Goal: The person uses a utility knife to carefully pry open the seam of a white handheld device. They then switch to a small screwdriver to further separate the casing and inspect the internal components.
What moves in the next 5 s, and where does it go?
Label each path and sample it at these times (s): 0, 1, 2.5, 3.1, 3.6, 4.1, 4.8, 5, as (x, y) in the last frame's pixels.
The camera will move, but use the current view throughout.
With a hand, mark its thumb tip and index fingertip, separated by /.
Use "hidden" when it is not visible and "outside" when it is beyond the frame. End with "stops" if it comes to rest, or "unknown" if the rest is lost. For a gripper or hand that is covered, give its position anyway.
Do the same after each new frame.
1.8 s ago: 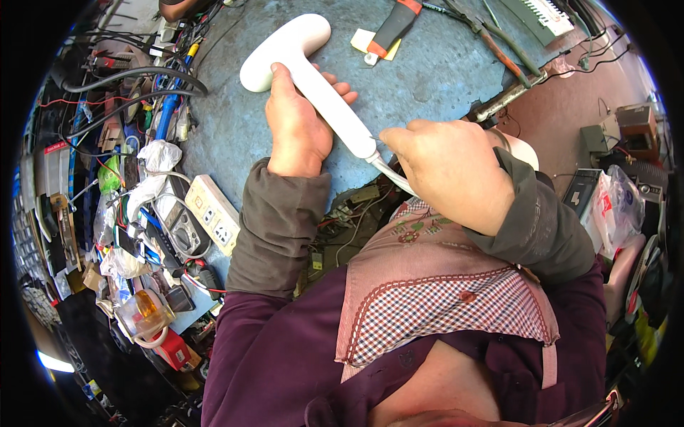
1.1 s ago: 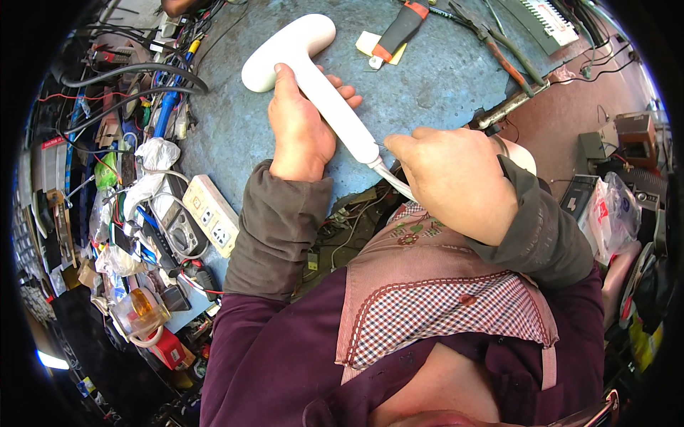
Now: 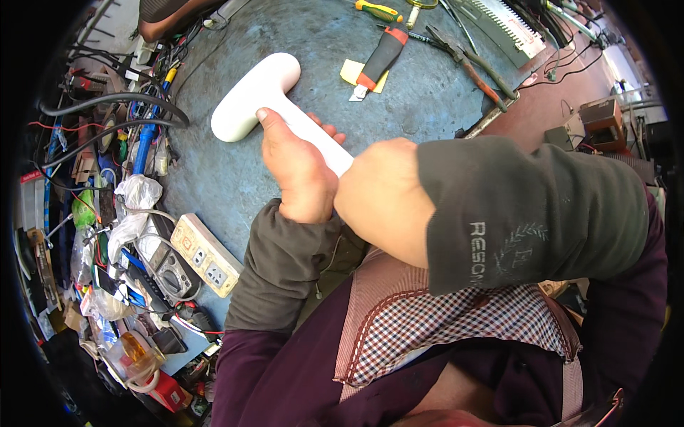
white T-shaped device with flexible neck: (303, 126) (291, 140) (301, 111) (341, 115) (331, 121) (300, 123) stops
small thin metal prying tool: hidden (346, 187) (365, 152) hidden hidden (372, 158) hidden hidden
left hand: (256, 110)/(297, 104) (242, 106)/(287, 106) (268, 86)/(315, 81) (314, 109)/(304, 123) (329, 105)/(329, 109) (252, 89)/(292, 88) (248, 93)/(303, 94) (246, 97)/(301, 96)
right hand: (397, 223)/(390, 214) (370, 198)/(356, 196) (383, 154)/(359, 153) (430, 160)/(414, 147) (424, 167)/(409, 158) (394, 174)/(377, 161) (389, 166)/(373, 151) (384, 174)/(377, 153)

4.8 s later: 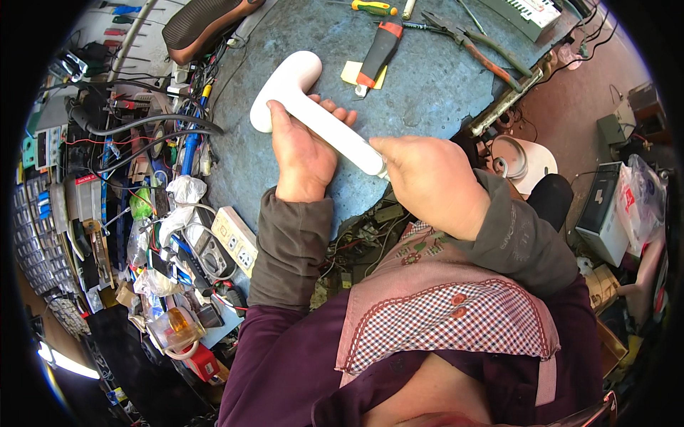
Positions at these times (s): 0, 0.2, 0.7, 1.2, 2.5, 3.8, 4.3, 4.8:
small thin metal prying tool: hidden hidden hidden hidden (345, 134) (374, 154) hidden hidden
left hand: (265, 104)/(316, 98) (264, 107)/(314, 101) (265, 110)/(316, 102) (266, 111)/(314, 102) (257, 116)/(308, 105) (262, 115)/(312, 103) (262, 112)/(310, 100) (269, 118)/(313, 103)
right hand: (390, 161)/(375, 147) (387, 168)/(380, 149) (386, 165)/(371, 144) (376, 166)/(370, 143) (369, 146)/(346, 140) (401, 167)/(380, 150) (403, 187)/(386, 175) (413, 184)/(395, 162)

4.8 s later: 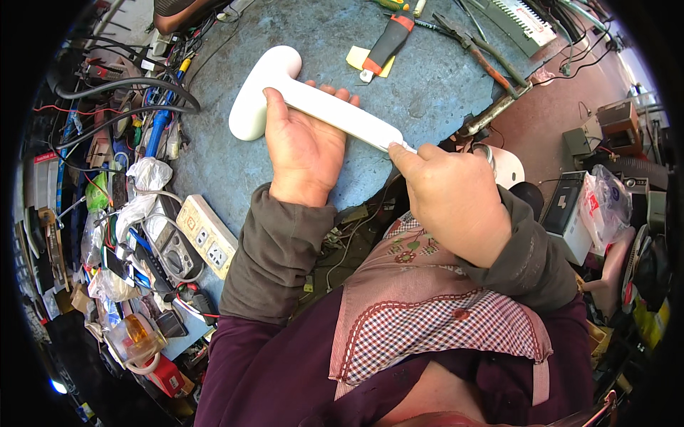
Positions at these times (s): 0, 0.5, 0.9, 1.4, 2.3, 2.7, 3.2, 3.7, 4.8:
white T-shaped device with flexible neck: (331, 110) (332, 114) (328, 111) (330, 115) (333, 115) (331, 116) (330, 115) (324, 115) (360, 104)
left hand: (261, 93)/(311, 84) (263, 97)/(312, 88) (260, 95)/(311, 88) (251, 96)/(307, 84) (245, 96)/(306, 82) (245, 96)/(306, 81) (245, 98)/(304, 79) (238, 98)/(294, 83) (312, 118)/(294, 63)
right hand: (418, 174)/(400, 151) (409, 171)/(400, 153) (392, 175)/(381, 146) (403, 178)/(382, 150) (408, 180)/(391, 152) (416, 185)/(404, 156) (409, 173)/(399, 149) (386, 175)/(374, 144) (443, 147)/(428, 125)

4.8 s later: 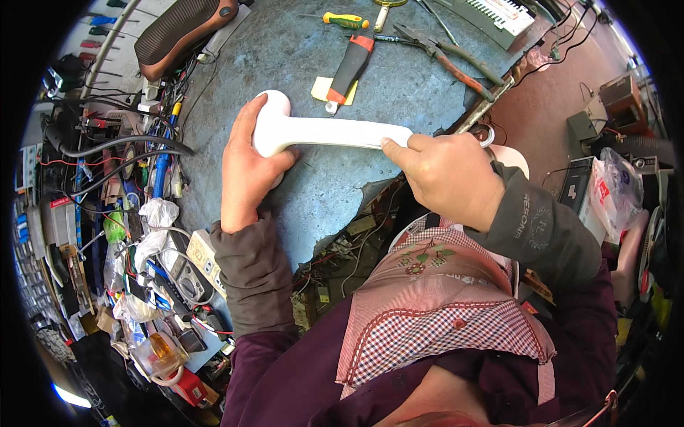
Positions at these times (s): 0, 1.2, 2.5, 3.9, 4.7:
right hand: (413, 167)/(396, 148) (403, 154)/(387, 148) (386, 174)/(369, 145) (393, 158)/(370, 141) (335, 163)/(312, 132)

